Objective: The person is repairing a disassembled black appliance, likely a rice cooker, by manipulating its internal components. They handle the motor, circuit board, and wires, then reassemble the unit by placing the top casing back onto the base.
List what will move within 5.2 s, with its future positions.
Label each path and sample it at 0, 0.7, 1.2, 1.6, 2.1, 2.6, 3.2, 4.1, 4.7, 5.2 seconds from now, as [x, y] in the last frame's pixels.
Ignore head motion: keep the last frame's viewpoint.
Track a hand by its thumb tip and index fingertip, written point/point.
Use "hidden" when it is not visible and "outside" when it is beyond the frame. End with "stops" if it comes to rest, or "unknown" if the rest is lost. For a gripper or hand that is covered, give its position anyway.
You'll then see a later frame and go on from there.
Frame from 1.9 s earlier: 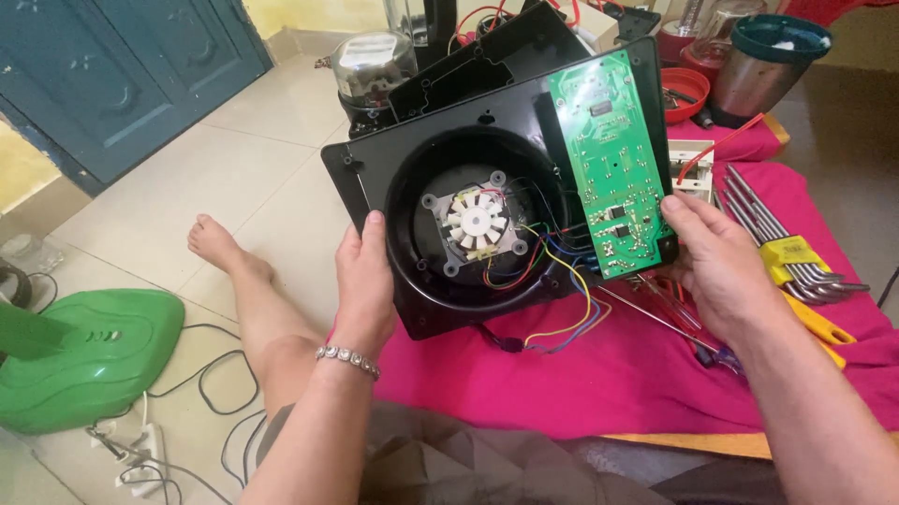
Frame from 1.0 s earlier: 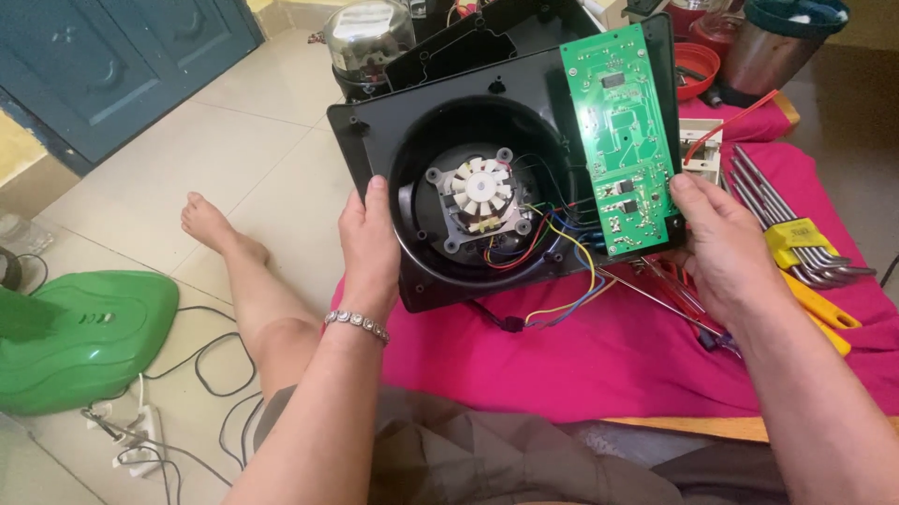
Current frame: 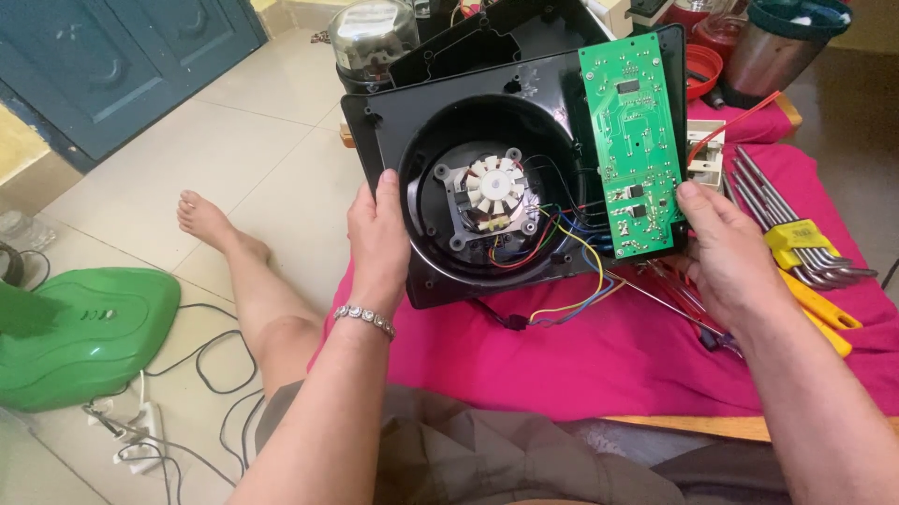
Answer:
black appliance housing with motor, circuit board and wires: [517, 166] [519, 164] [520, 166] [515, 175] [525, 195] [530, 199] [522, 178] [508, 159] stops
left hand: [388, 178]/[406, 188] [389, 177]/[407, 191] [390, 179]/[409, 190] [385, 196]/[405, 201] [401, 210]/[406, 196] [403, 211]/[415, 200] [395, 190]/[405, 187] [382, 174]/[404, 188] [386, 169]/[399, 179] [381, 174]/[404, 190]
right hand: [691, 190]/[668, 185] [694, 190]/[671, 182] [693, 193]/[671, 185] [645, 153]/[631, 155] [494, 187]/[537, 208] [486, 222]/[535, 201] [597, 192]/[592, 182] [645, 210]/[632, 206] [606, 203]/[607, 232] [623, 241]/[621, 239]

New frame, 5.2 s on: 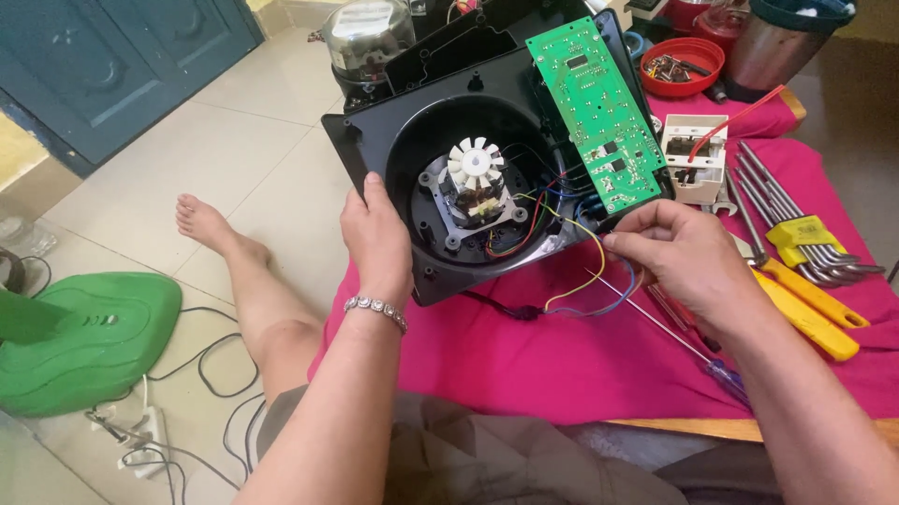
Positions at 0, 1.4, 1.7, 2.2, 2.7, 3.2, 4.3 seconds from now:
black appliance housing with motor, circuit board and wires: [494, 160] [492, 158] [493, 159] [486, 159] [469, 159] [473, 161] [477, 165]
right hand: [617, 244]/[615, 241] [653, 202]/[639, 211] [639, 196]/[633, 200] [625, 165]/[613, 164] [534, 132]/[537, 142] [525, 126]/[530, 143] [458, 196]/[470, 156]

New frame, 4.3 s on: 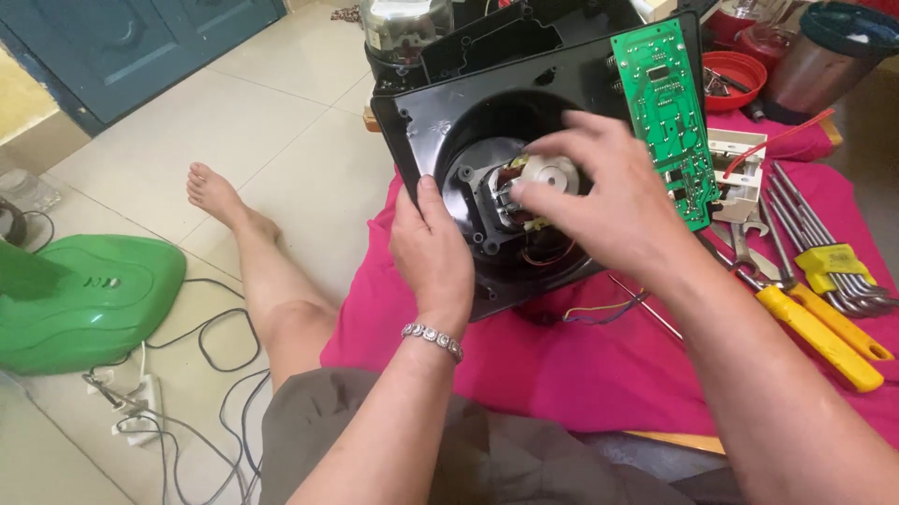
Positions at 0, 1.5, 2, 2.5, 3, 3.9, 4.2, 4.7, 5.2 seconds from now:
black appliance housing with motor, circuit board and wires: [538, 166] [553, 177] [546, 171] [548, 169] [547, 168] [553, 167] stops
right hand: [521, 197]/[534, 156] [564, 166]/[591, 178] [555, 143]/[532, 132] [581, 145]/[594, 195] [575, 128]/[563, 107] [632, 294]/[622, 257] [675, 254]/[669, 236] [537, 274]/[547, 262] [551, 279]/[553, 271]

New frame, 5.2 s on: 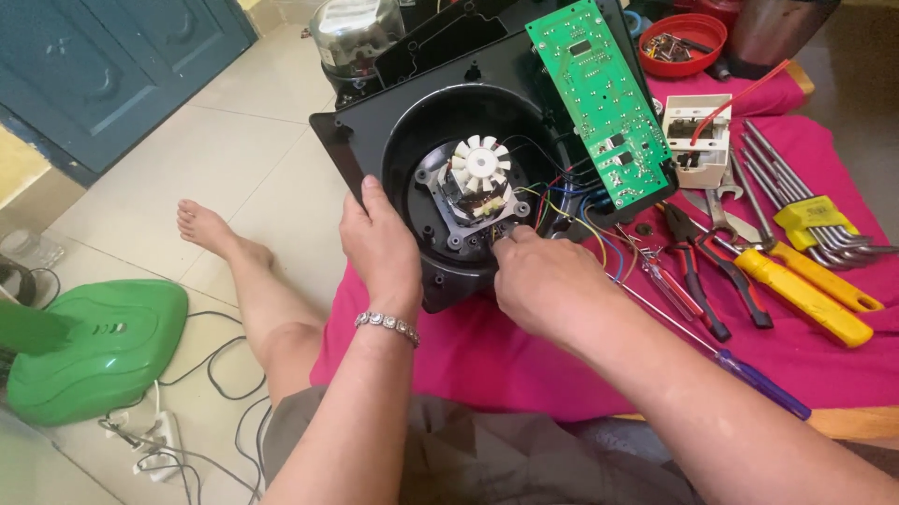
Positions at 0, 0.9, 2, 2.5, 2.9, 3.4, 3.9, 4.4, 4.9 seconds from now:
black appliance housing with motor, circuit board and wires: [494, 151] [493, 150] [507, 159] [517, 169] [517, 171] [509, 165] [508, 165] [502, 160] [504, 157]
left hand: [367, 179]/[384, 190] [368, 179]/[376, 180] [368, 183]/[390, 201] [379, 184]/[402, 196] [378, 189]/[399, 194] [372, 194]/[395, 203] [374, 189]/[398, 204] [371, 180]/[393, 204] [370, 179]/[395, 194]
right hand: [508, 268]/[514, 259] [494, 282]/[496, 264] [516, 243]/[538, 244] [560, 196]/[569, 165] [560, 199]/[582, 200] [580, 183]/[593, 186] [561, 216]/[562, 178] [707, 186]/[701, 181] [686, 193]/[680, 183]

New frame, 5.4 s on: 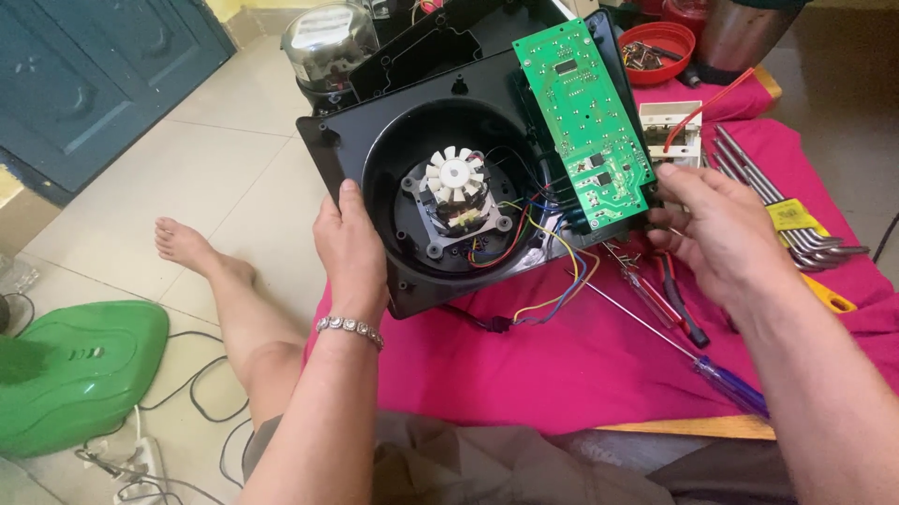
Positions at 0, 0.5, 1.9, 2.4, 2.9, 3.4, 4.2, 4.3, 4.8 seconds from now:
left hand: [345, 189]/[371, 204] [345, 189]/[373, 204] [349, 189]/[375, 206] [354, 184]/[377, 201] [351, 186]/[375, 199] [363, 195]/[370, 191] stops
right hand: [669, 170]/[654, 172] [652, 165]/[641, 165] [617, 162]/[622, 156] [853, 160]/[852, 150] [807, 199]/[825, 188] [529, 355]/[524, 301] [520, 303]/[484, 331] [522, 302]/[484, 330] [516, 303]/[504, 307]

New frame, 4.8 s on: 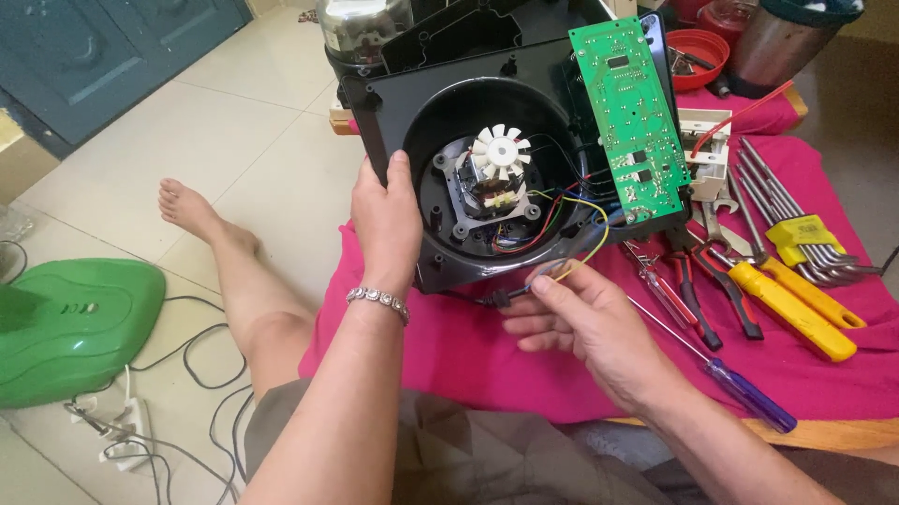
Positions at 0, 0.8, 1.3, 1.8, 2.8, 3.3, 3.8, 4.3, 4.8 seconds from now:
black appliance housing with motor, circuit board and wires: [514, 151] [516, 153] [515, 152] [514, 149] [509, 137] [520, 156] [536, 169] [546, 179] [545, 176]
left hand: [397, 161]/[404, 161] [394, 151]/[406, 166] [390, 150]/[405, 168] [381, 153]/[398, 162] [300, 127]/[366, 116] [301, 167]/[362, 147] [351, 139]/[390, 153] [343, 146]/[389, 136] [313, 153]/[379, 132]
right hand: [542, 282]/[527, 286] [539, 322]/[528, 313] [600, 279]/[599, 265] [717, 213]/[731, 190] [716, 84]/[665, 89] [687, 129]/[666, 111] [702, 157]/[677, 134] [707, 173]/[679, 159] [697, 184]/[679, 156]

